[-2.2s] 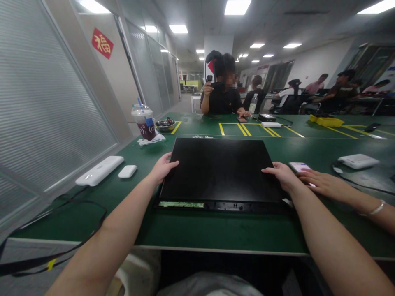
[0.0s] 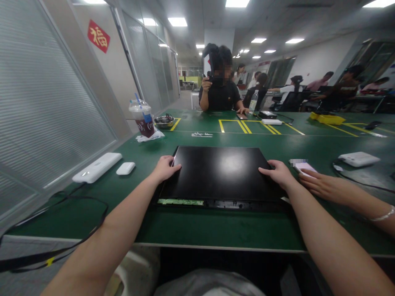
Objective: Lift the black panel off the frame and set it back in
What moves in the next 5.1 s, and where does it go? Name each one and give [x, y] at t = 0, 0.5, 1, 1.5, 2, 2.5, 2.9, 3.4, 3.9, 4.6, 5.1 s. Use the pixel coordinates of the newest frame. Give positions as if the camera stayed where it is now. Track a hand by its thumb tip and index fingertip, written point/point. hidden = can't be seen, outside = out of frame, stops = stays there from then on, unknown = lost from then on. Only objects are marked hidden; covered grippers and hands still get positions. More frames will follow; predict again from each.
black flat panel: [220, 172] [220, 173] [220, 173] [220, 173] [219, 173] [217, 169] [217, 167] [216, 166] [216, 164] [218, 161] [219, 156]
left hand: [181, 165]/[177, 161] [180, 167]/[176, 160] [180, 167]/[177, 160] [179, 166]/[175, 158] [173, 165]/[174, 162] [173, 156]/[174, 151] [176, 157]/[171, 150] [178, 153]/[178, 150] [178, 154]/[178, 147] [174, 153]/[174, 143] [168, 151]/[170, 141]
right hand: [300, 191]/[298, 187] [260, 170]/[263, 165] [259, 170]/[259, 164] [262, 169]/[260, 164] [264, 168]/[262, 165] [264, 169]/[261, 166] [264, 169]/[262, 166] [264, 169]/[261, 166] [264, 169]/[263, 164] [307, 185]/[296, 186] [307, 184]/[296, 184]

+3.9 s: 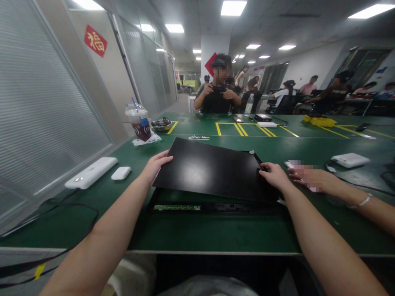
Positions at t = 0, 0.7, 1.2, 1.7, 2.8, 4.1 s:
black flat panel: [213, 167] [214, 165] [216, 159] [212, 162] [213, 161] hidden
left hand: [174, 158]/[175, 150] [170, 157]/[170, 147] [164, 155]/[167, 145] [160, 155]/[166, 146] [158, 155]/[166, 147] [171, 160]/[171, 157]
right hand: [260, 171]/[260, 166] [302, 187]/[292, 187] stops

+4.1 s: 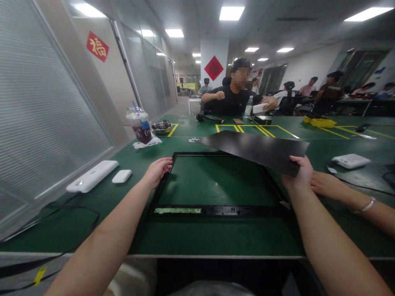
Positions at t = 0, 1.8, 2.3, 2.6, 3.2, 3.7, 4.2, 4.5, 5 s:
black flat panel: hidden [286, 152] [250, 157] [232, 160] [216, 160] [214, 172] [212, 175] [212, 176] [216, 176]
left hand: [171, 162]/[172, 160] [177, 166]/[177, 163] [176, 163]/[175, 161] [170, 157]/[172, 156] [168, 162]/[165, 148] [171, 165]/[171, 156] [171, 165]/[170, 161] [172, 165]/[170, 160] [175, 167]/[173, 161]

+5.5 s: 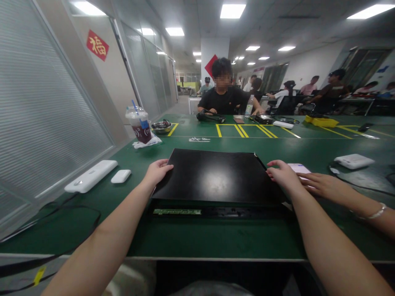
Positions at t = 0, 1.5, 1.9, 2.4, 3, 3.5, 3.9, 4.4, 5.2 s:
right hand: [267, 171]/[267, 166] [267, 171]/[267, 171] [303, 184]/[297, 180] [267, 170]/[265, 171] stops

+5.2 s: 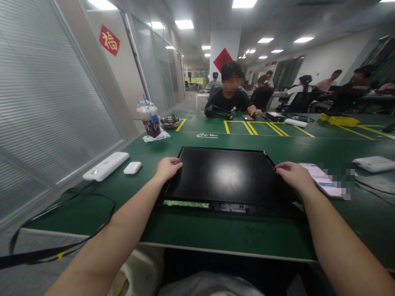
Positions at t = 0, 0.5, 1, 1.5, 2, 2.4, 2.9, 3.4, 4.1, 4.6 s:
left hand: [182, 164]/[181, 163] [182, 165]/[181, 163] [182, 164]/[180, 163] [184, 164]/[183, 161] [178, 160]/[173, 158] [180, 165]/[175, 161] [178, 164]/[176, 163] [176, 164]/[178, 166] [183, 159]/[184, 158] [181, 159]/[178, 154]

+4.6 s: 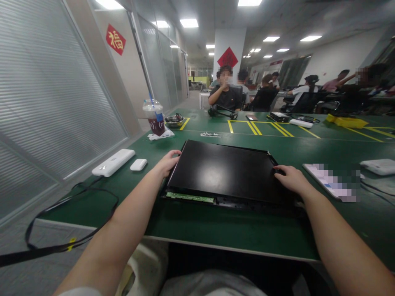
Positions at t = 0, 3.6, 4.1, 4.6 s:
black flat panel: [226, 171] hidden [314, 156] [289, 155]

